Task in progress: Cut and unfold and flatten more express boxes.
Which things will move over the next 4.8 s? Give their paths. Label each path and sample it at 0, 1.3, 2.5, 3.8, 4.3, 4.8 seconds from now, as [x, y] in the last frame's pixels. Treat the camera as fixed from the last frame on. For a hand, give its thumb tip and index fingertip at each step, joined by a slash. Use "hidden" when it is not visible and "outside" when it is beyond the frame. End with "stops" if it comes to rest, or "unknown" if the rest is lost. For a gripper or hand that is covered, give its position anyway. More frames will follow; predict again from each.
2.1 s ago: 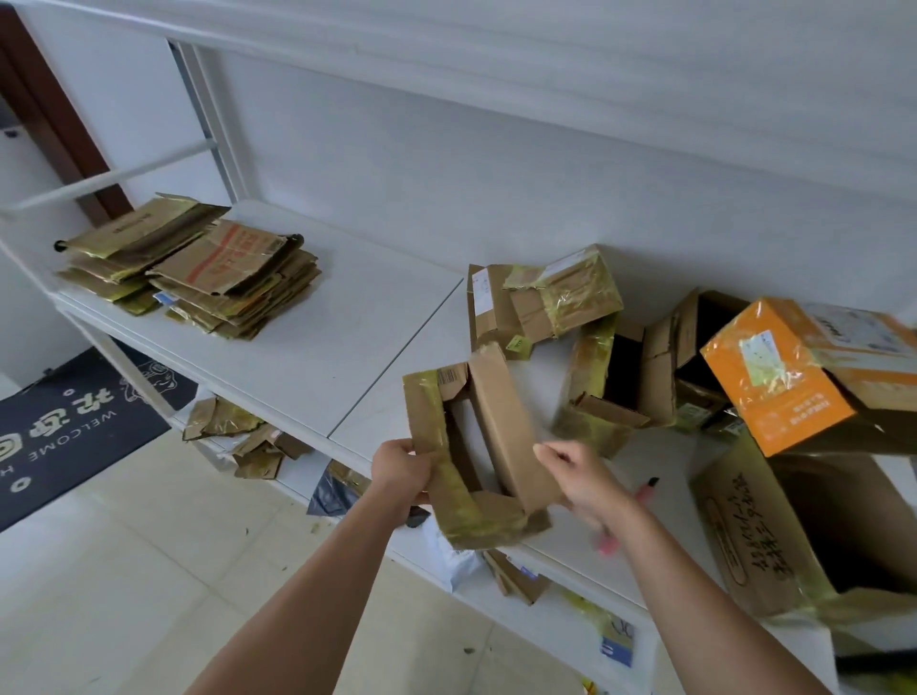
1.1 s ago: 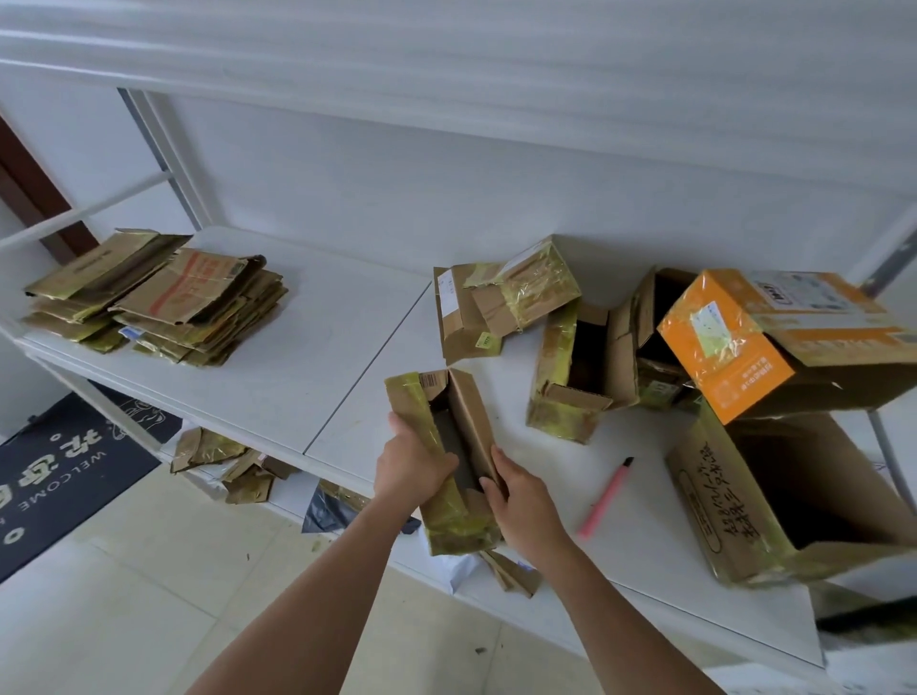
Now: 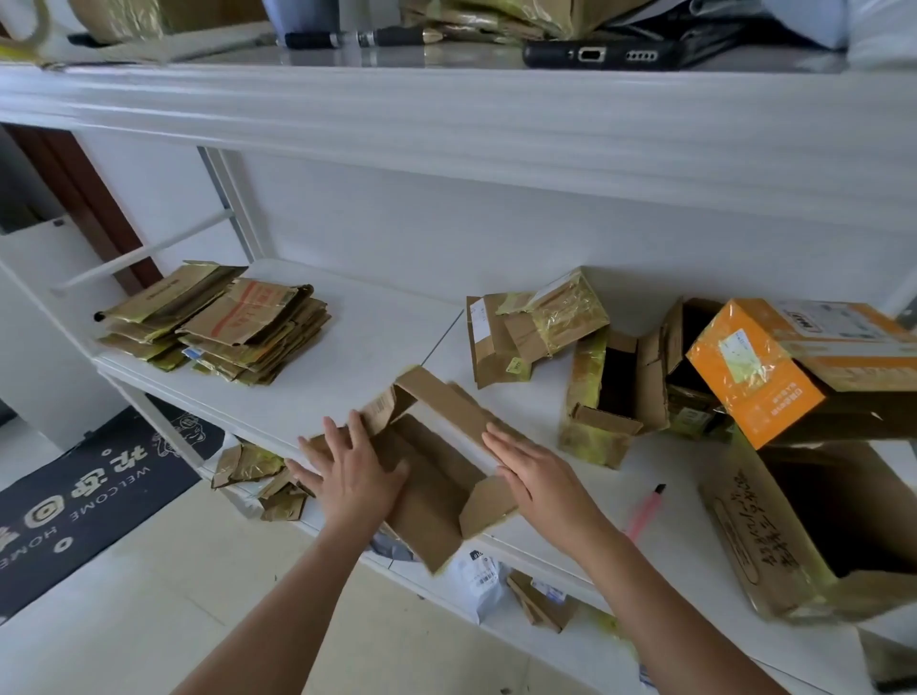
taped cardboard box with large label: [423, 466] [426, 500] [434, 438] [404, 429] [439, 484] [441, 504]
left hand: [405, 458]/[351, 409] [341, 510]/[354, 534] [332, 396]/[330, 384] [393, 410]/[414, 419] [381, 519]/[386, 513] [350, 490]/[346, 507]
right hand: [496, 461]/[482, 424] [529, 553]/[470, 523] [501, 463]/[527, 417] [437, 530]/[428, 441] [514, 564]/[455, 527] [485, 537]/[496, 514]

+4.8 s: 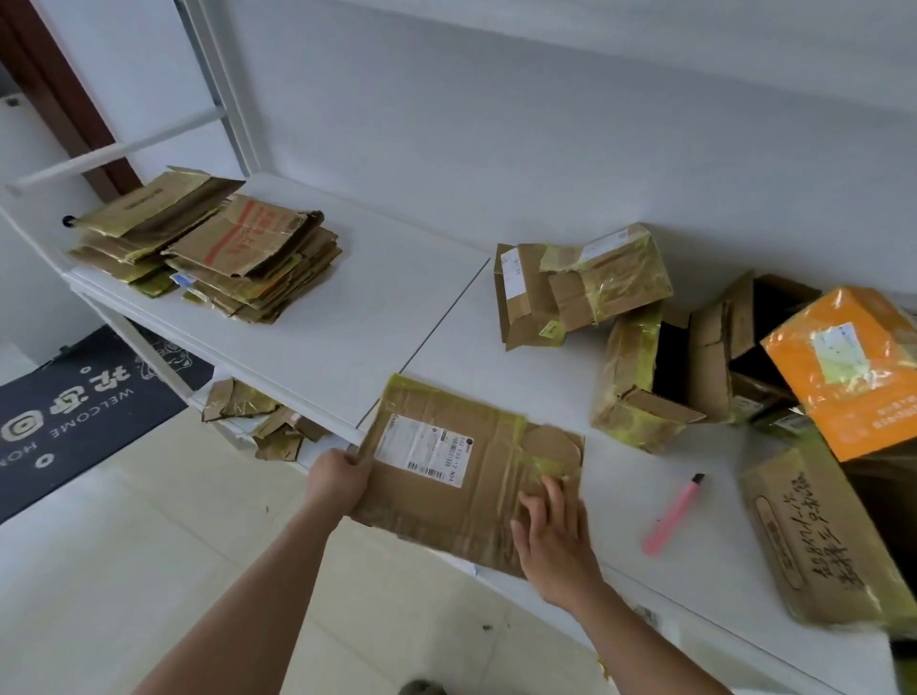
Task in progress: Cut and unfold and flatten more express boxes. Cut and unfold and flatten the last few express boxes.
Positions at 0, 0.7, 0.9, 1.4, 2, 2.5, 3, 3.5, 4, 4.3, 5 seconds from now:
taped cardboard box with large label: [466, 476] [442, 496] [397, 445] [96, 368] outside [73, 166] [128, 208] [138, 216] [90, 190] [199, 202] [199, 202]
left hand: [367, 454]/[361, 471] [371, 496]/[368, 492] [309, 467]/[317, 456] [116, 438]/[125, 439] outside [61, 208]/[69, 200] [131, 255]/[140, 228] [133, 264]/[149, 233] [103, 234]/[116, 202] [114, 226]/[127, 198] [351, 338]/[362, 303]
right hand: [514, 516]/[523, 490] [508, 533]/[504, 488] [476, 485]/[503, 436] [223, 404]/[260, 344] [141, 264]/[156, 226] [175, 189]/[191, 166] [183, 230]/[198, 209] [140, 250]/[203, 221] [138, 223]/[155, 185] [145, 243]/[156, 202] [451, 412]/[483, 381]

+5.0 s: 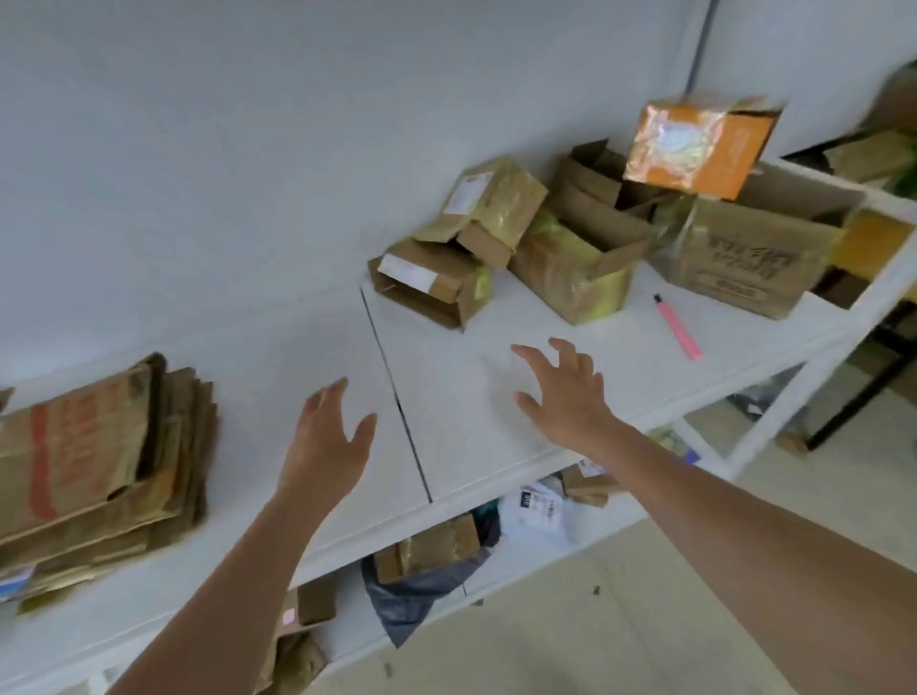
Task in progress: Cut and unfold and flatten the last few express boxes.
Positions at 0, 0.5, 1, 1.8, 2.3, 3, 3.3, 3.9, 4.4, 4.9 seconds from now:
small narrow taped cardboard box: [430, 282] [430, 282] [432, 284] [497, 396] [540, 379] [573, 393] [575, 392] [577, 393] [579, 392] [572, 396]
pink utility knife: [678, 327] [678, 327] [678, 327] [678, 327] [678, 327] [678, 327] [671, 328] [587, 319] [580, 321] [636, 334]
left hand: [371, 409]/[342, 374] [470, 335]/[437, 325] [459, 333]/[463, 352] [517, 479]/[523, 492] [525, 423]/[520, 414] [592, 371]/[542, 355] stops
right hand: [519, 386]/[517, 339] [526, 334]/[537, 297] [514, 333]/[532, 303] [570, 380]/[563, 392] [608, 427]/[598, 377] [705, 320]/[667, 306] [663, 321]/[666, 319] [556, 324]/[564, 324] [553, 324]/[563, 326] [606, 352]/[626, 350]

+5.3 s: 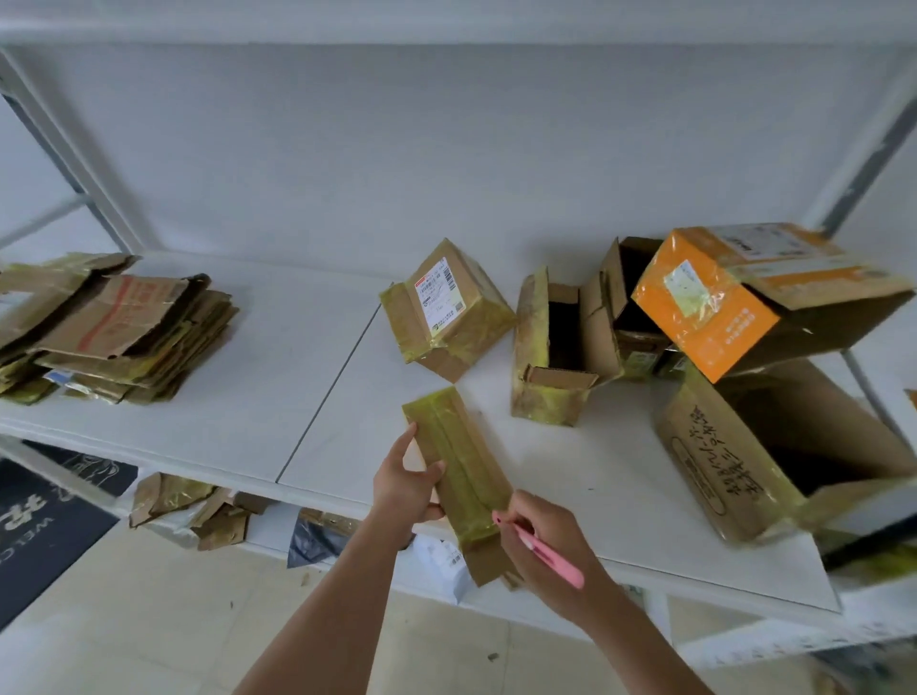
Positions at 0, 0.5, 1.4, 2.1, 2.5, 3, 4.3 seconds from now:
small narrow taped cardboard box: [461, 473] [475, 472] [488, 461] stops
pink utility knife: [542, 550] [600, 545] [615, 525] [594, 557] [614, 575] [607, 551] [589, 566]
left hand: [442, 466]/[420, 425] [448, 471]/[418, 426] [506, 489]/[499, 437] [497, 487]/[499, 440] stops
right hand: [501, 516]/[518, 538] [562, 510]/[563, 514] [591, 485]/[590, 494] [569, 515]/[570, 526] [581, 532]/[581, 543] [579, 514]/[580, 523] [564, 522]/[569, 538]

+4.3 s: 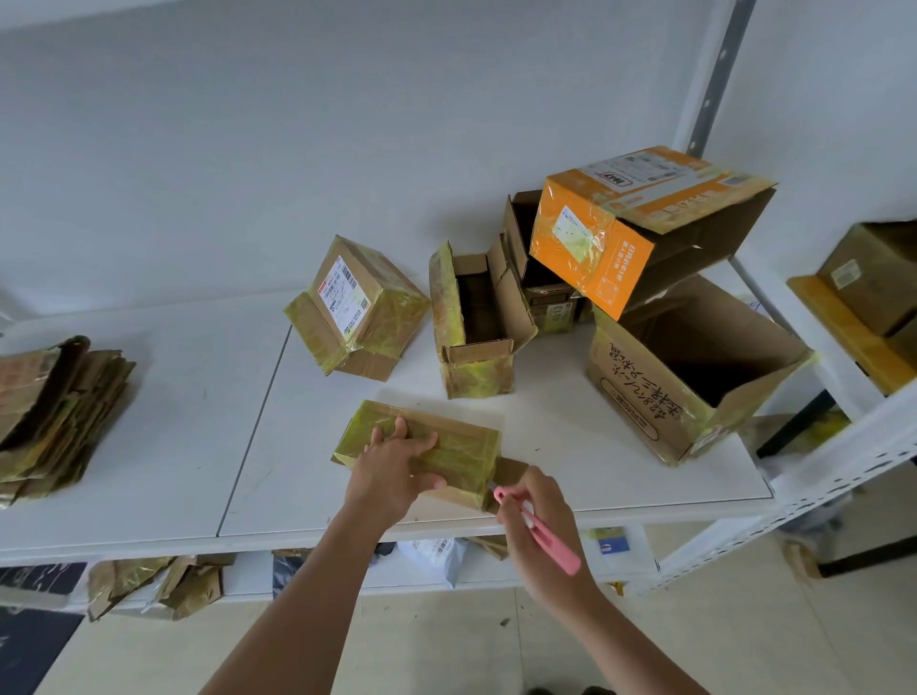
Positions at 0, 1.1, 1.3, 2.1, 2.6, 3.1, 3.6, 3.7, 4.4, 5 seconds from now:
small narrow taped cardboard box: [424, 454] [419, 449] [423, 450] [419, 495] [417, 496] [417, 499] [417, 496] [418, 495] [419, 493] [418, 487]
pink utility knife: [537, 529] [499, 519] [533, 509] [552, 488] [575, 518] [559, 511] [562, 536] [566, 534] [561, 487] [564, 451]
left hand: [441, 476]/[432, 428] [430, 437]/[382, 451] [455, 447]/[388, 425] [446, 515]/[437, 452] [441, 513]/[433, 450] [443, 520]/[432, 452] [441, 515]/[434, 450] [443, 515]/[435, 450] [441, 507]/[431, 440] [441, 493]/[422, 431]
right hand: [506, 493]/[512, 508] [481, 476]/[481, 486] [511, 470]/[513, 478] [510, 461]/[517, 472] [526, 494]/[533, 509] [515, 488]/[524, 503] [519, 502]/[530, 516] [522, 507]/[533, 521] [516, 463]/[525, 480] [566, 430]/[566, 421]

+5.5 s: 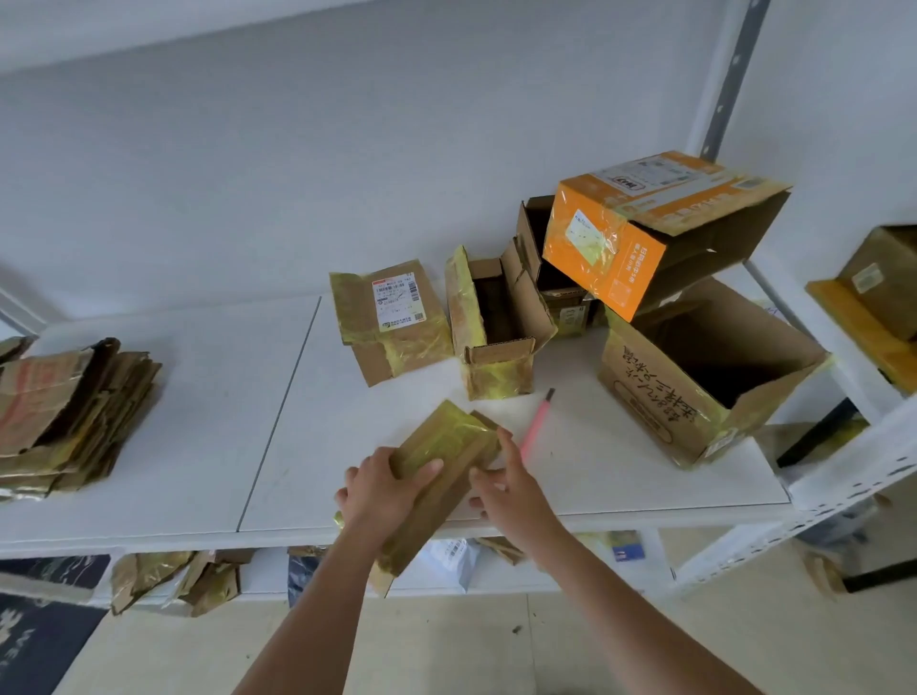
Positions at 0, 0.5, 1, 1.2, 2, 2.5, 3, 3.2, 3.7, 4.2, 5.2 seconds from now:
small narrow taped cardboard box: [423, 480] [408, 496] [405, 529] [413, 523] [409, 519] [384, 516] [364, 479] [348, 474] [358, 512] [370, 513] outside
left hand: [436, 457]/[400, 458] [382, 493]/[364, 494] [383, 517]/[363, 527] [385, 501]/[366, 510] [365, 500]/[363, 522] [358, 471]/[353, 494] [302, 501]/[248, 461] [272, 539]/[262, 489] [265, 553]/[270, 559] [289, 539]/[294, 553] outside
right hand: [470, 466]/[497, 421] [381, 487]/[451, 411] [395, 499]/[431, 420] [436, 474]/[434, 437] [445, 477]/[432, 444] [435, 447]/[442, 437] [437, 444]/[435, 458] [448, 453]/[420, 420] [383, 503]/[407, 469] [383, 520]/[388, 468] outside

